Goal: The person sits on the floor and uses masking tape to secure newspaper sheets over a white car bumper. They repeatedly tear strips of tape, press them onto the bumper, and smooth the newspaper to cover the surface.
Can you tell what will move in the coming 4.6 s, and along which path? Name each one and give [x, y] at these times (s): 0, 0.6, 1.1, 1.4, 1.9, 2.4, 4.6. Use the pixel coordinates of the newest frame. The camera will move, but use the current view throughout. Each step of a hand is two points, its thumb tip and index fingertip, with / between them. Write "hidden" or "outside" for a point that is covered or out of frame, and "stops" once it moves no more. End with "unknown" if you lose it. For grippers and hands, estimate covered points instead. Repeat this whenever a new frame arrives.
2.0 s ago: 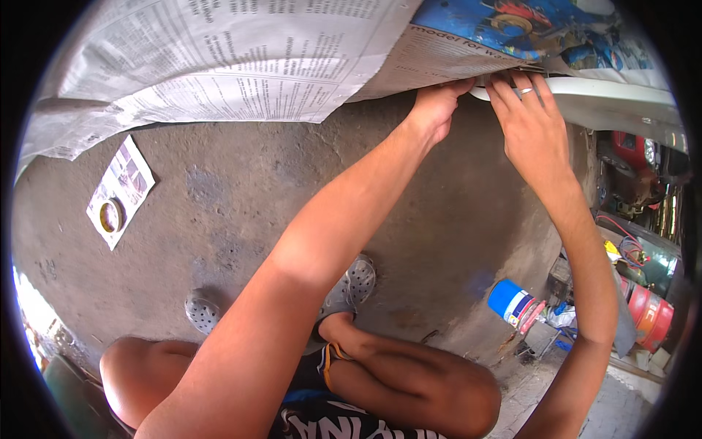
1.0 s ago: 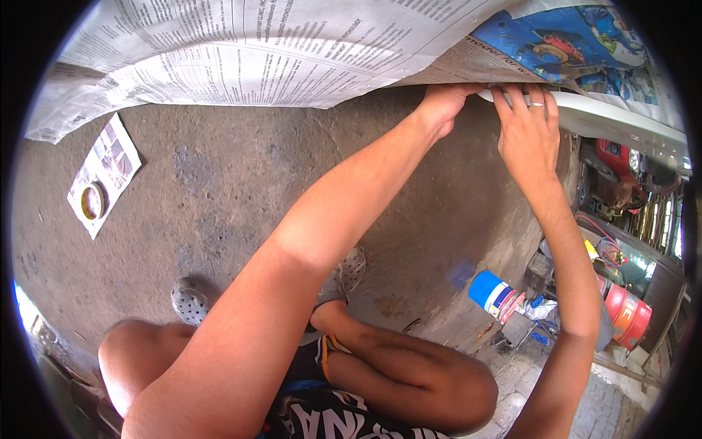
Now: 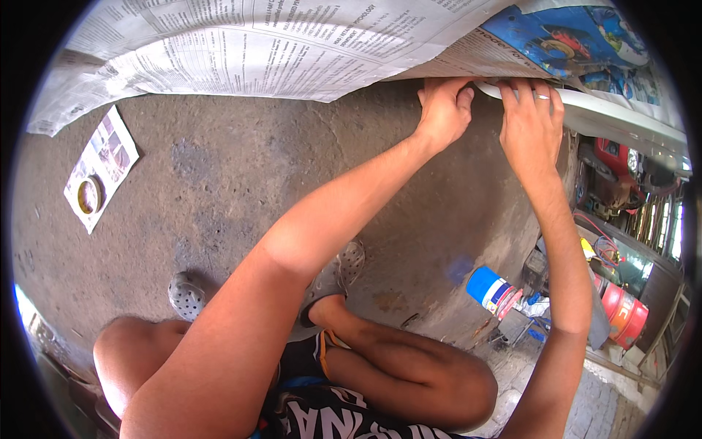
left hand: [469, 91]/[484, 81] [458, 106]/[480, 83] [456, 104]/[489, 83] [473, 100]/[487, 74] [464, 82]/[462, 69] [454, 64]/[446, 53] [491, 102]/[522, 68]
right hand: [512, 107]/[506, 87] [510, 106]/[509, 83] [513, 117]/[506, 84] [515, 121]/[503, 84] [535, 95]/[536, 77] [534, 79]/[544, 70] [572, 207]/[579, 186]

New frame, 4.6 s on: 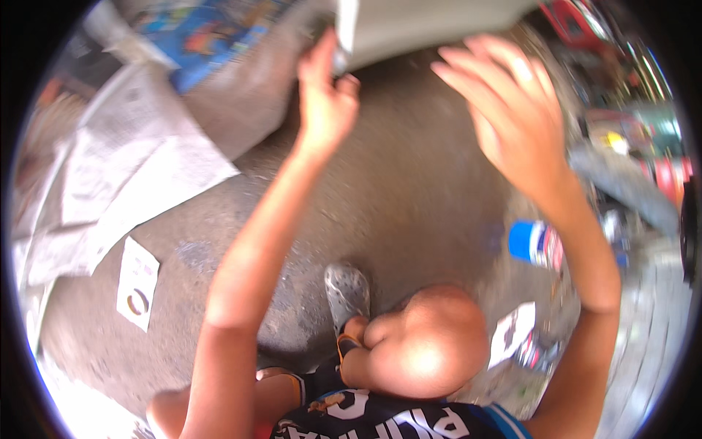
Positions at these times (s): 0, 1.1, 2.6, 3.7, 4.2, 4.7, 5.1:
left hand: [348, 77]/[334, 31] [358, 84]/[343, 34] [364, 110]/[337, 66] [360, 100]/[349, 50] [356, 101]/[343, 54] [351, 106]/[340, 64] [344, 110]/[335, 84]
right hand: [471, 100]/[442, 73] [395, 70]/[357, 27] [393, 64]/[364, 29] [365, 55]/[335, 32] [358, 42]/[328, 26] [364, 45]/[330, 27] [377, 61]/[348, 48]

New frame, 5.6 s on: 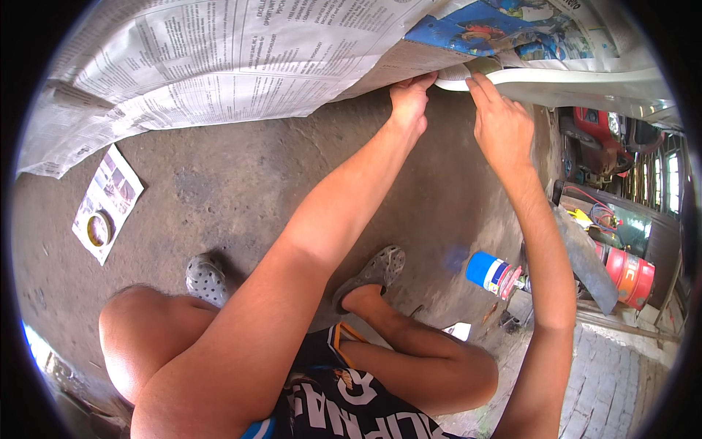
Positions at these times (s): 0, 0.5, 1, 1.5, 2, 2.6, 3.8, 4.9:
roll of masking tape: [100, 228] [100, 228] [100, 228] [100, 228] [100, 228] hidden [453, 140] hidden
left hand: [435, 70]/[431, 67] [436, 65]/[431, 61] [423, 77]/[419, 72] [421, 98]/[421, 82] [408, 116]/[408, 105] [267, 268]/[245, 255] [465, 167]/[453, 159] [490, 73]/[479, 85]
right hand: [485, 108]/[474, 83] [478, 103]/[466, 85] [486, 99]/[476, 68] [486, 92]/[480, 58] [480, 115]/[476, 90] [636, 142]/[637, 121] [479, 157]/[480, 132] [522, 64]/[534, 66]

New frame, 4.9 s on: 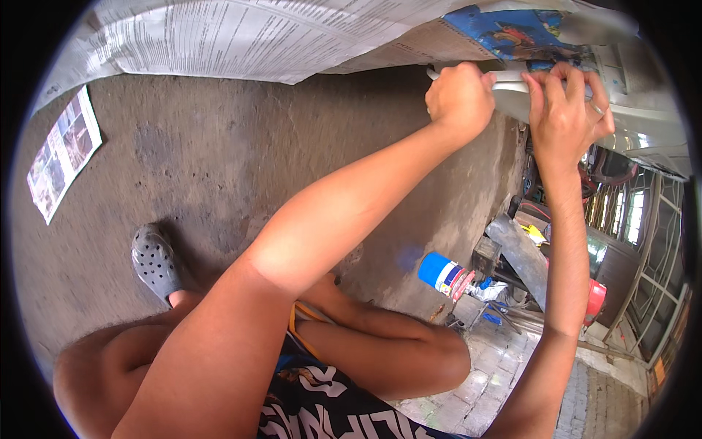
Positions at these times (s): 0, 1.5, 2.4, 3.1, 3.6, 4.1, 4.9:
roll of masking tape: hidden [445, 100] [442, 96] [441, 95] [440, 97] [442, 92] [404, 96]
left hand: [490, 79]/[475, 87] [491, 77]/[482, 84] [488, 72]/[481, 73] [487, 73]/[484, 73] [487, 71]/[485, 73] [486, 71]/[486, 73] [412, 95]/[392, 79]
right hand: [527, 78]/[539, 81] [542, 74]/[552, 62] [530, 100]/[529, 80] [534, 130]/[527, 96] [515, 114]/[506, 78] [518, 116]/[508, 81] [492, 100]/[495, 74]

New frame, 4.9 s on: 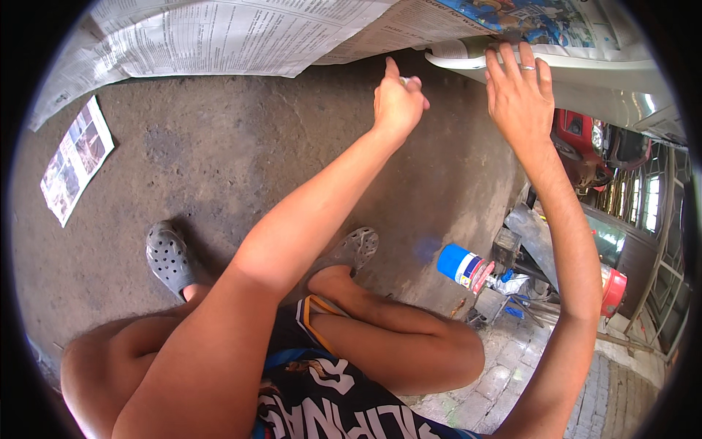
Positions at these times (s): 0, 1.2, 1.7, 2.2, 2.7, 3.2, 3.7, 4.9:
roll of masking tape: [407, 83] [420, 98] [418, 97] hidden hidden hidden hidden [372, 106]
left hand: [413, 81]/[392, 67] [427, 114]/[419, 78] [422, 109]/[419, 79] [415, 79]/[416, 74] [419, 48]/[413, 51] [420, 51]/[413, 48] [422, 50]/[413, 41] [378, 109]/[364, 93]
right hand: [493, 77]/[492, 52] [438, 97]/[434, 88] [437, 104]/[436, 97] [442, 80]/[447, 80] [446, 54]/[447, 48] [448, 55]/[451, 51] [450, 53]/[455, 48] [434, 85]/[438, 63]

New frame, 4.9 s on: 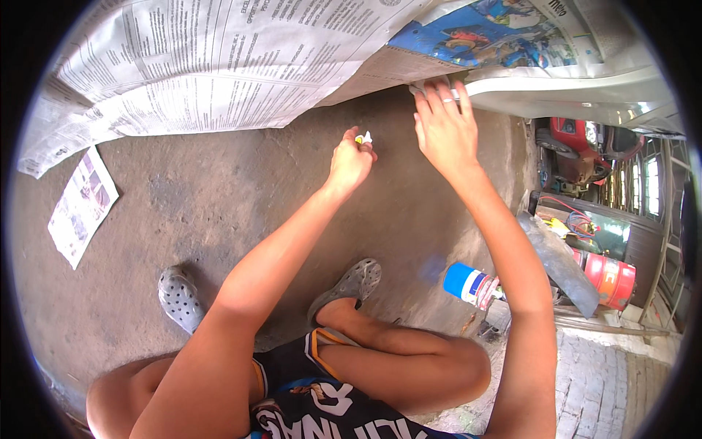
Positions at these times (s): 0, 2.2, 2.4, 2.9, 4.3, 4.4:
left hand: [369, 145]/[354, 128] [461, 170]/[455, 176] [437, 173]/[436, 178] [404, 182]/[407, 187] [411, 118]/[411, 124] [412, 115]/[407, 119]
right hand: [421, 117]/[422, 93] [502, 168]/[516, 165] [493, 156]/[500, 142] [417, 132]/[421, 101] [425, 136]/[429, 113] [422, 131]/[425, 110]

